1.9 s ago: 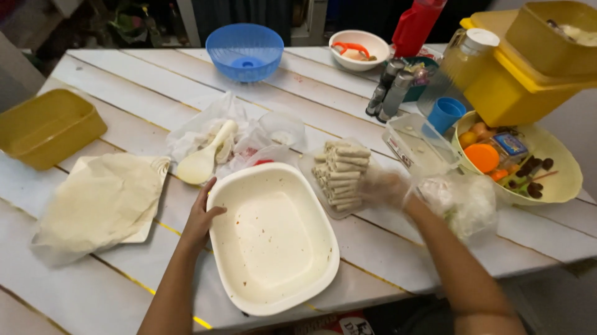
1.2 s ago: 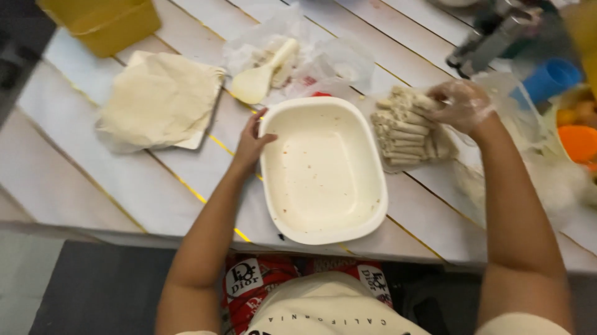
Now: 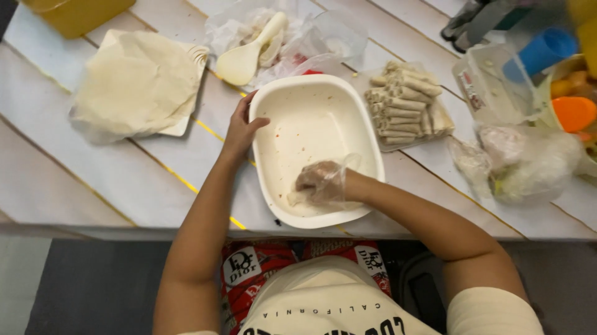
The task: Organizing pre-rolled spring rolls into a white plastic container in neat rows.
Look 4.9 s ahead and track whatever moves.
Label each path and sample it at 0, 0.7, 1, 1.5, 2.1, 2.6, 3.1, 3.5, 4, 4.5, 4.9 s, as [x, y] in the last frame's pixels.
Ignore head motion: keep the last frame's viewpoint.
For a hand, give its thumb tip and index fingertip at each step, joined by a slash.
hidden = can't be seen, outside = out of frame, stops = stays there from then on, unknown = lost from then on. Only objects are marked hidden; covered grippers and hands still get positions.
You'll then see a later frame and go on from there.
pale spring roll: hidden hidden [416, 86] [393, 96] [300, 182] stops
pale spring roll: hidden hidden hidden hidden hidden hidden [412, 79] [335, 137] [298, 175] stops
right hand: [312, 201]/[299, 190] [408, 102]/[416, 81] [415, 101]/[416, 83] [394, 107]/[391, 98] [316, 197]/[296, 179] [403, 93]/[396, 71] [414, 90]/[415, 73] [341, 142]/[328, 131] [305, 167]/[298, 152] [405, 102]/[409, 90] [411, 104]/[411, 93]

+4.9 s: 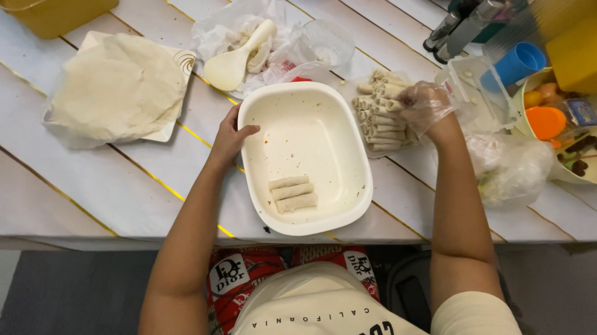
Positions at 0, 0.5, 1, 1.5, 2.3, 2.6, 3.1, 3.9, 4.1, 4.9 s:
pale spring roll: [396, 105] [303, 152] [280, 175] stops
pale spring roll: hidden hidden hidden hidden [365, 100] [278, 162] stops
pale spring roll: hidden hidden hidden hidden hidden hidden hidden hidden [396, 94] [271, 159]
right hand: [398, 113]/[397, 103] [311, 157]/[305, 151] [286, 177]/[276, 167] [370, 111]/[363, 89] [359, 111]/[365, 102] [290, 162]/[283, 155] [284, 170]/[281, 167] [394, 101]/[394, 91] [394, 101]/[398, 90] [271, 162]/[265, 155]

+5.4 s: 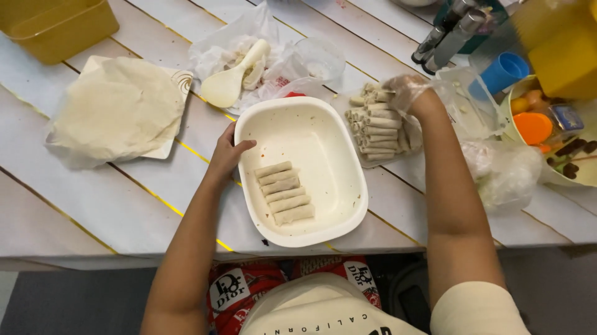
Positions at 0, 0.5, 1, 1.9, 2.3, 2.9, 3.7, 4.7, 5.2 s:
pale spring roll: [387, 93] [325, 117] [266, 162] stops
pair of pale spring rolls: hidden hidden hidden [380, 116] [381, 117] [385, 116] [364, 105] [263, 150] [265, 152]
right hand: [389, 102]/[382, 88] [330, 123]/[326, 111] [269, 167]/[262, 160] [379, 128]/[377, 107] [375, 135]/[375, 111] [380, 126]/[383, 107] [361, 115]/[363, 98] [253, 159]/[252, 145] [252, 158]/[251, 143]

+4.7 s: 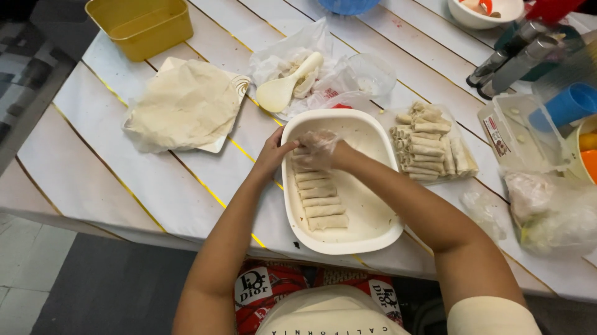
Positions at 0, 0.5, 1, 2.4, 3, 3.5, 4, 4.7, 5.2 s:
pale spring roll: hidden hidden hidden [329, 137] [309, 139] [308, 142] [309, 147] stops
pale spring roll: hidden hidden hidden hidden hidden hidden [320, 132] [322, 217] [323, 217]
right hand: [295, 163]/[295, 150] [294, 162]/[295, 147] [420, 154]/[416, 136] [332, 145]/[326, 127] [310, 145]/[307, 133] [309, 148]/[310, 136] [317, 144]/[314, 133] [327, 225]/[324, 213] [457, 154]/[470, 141]

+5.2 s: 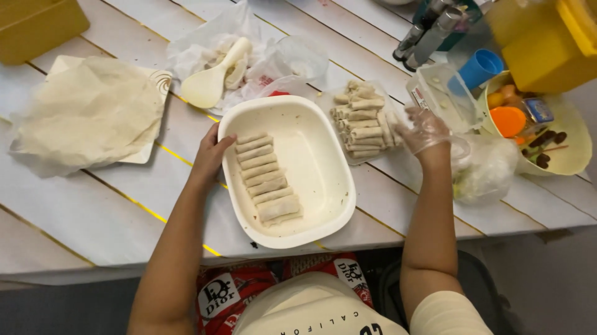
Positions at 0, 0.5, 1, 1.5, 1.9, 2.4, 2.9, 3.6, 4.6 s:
pale spring roll: hidden [394, 121] [274, 195] [271, 203] stops
pale spring roll: hidden hidden hidden hidden hidden [405, 117] [265, 192] stops
right hand: [394, 127]/[403, 113] [397, 128]/[404, 112] [292, 193]/[282, 180] [282, 204]/[276, 194] [401, 125]/[406, 113] [405, 118]/[408, 108] [274, 191]/[264, 183] [279, 193]/[275, 187] [380, 121]/[382, 114]

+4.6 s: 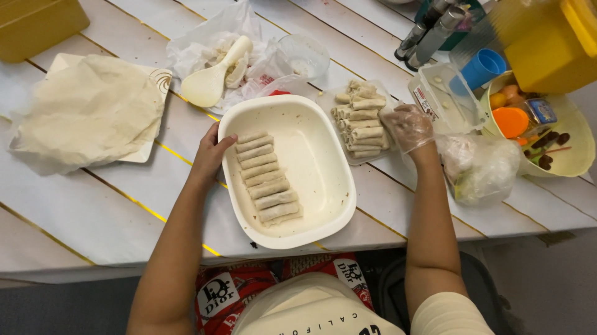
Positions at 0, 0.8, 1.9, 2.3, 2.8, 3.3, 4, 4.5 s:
pale spring roll: [392, 126] [271, 174] [265, 178] stops
pale spring roll: hidden hidden [392, 126] [391, 125] [410, 110] [261, 165] stops
right hand: [385, 120]/[387, 112] [279, 178]/[269, 163] [393, 129]/[398, 118] [384, 138]/[395, 121] [406, 118]/[409, 98] [269, 173]/[252, 151] [259, 177]/[242, 164] [391, 102]/[391, 91]

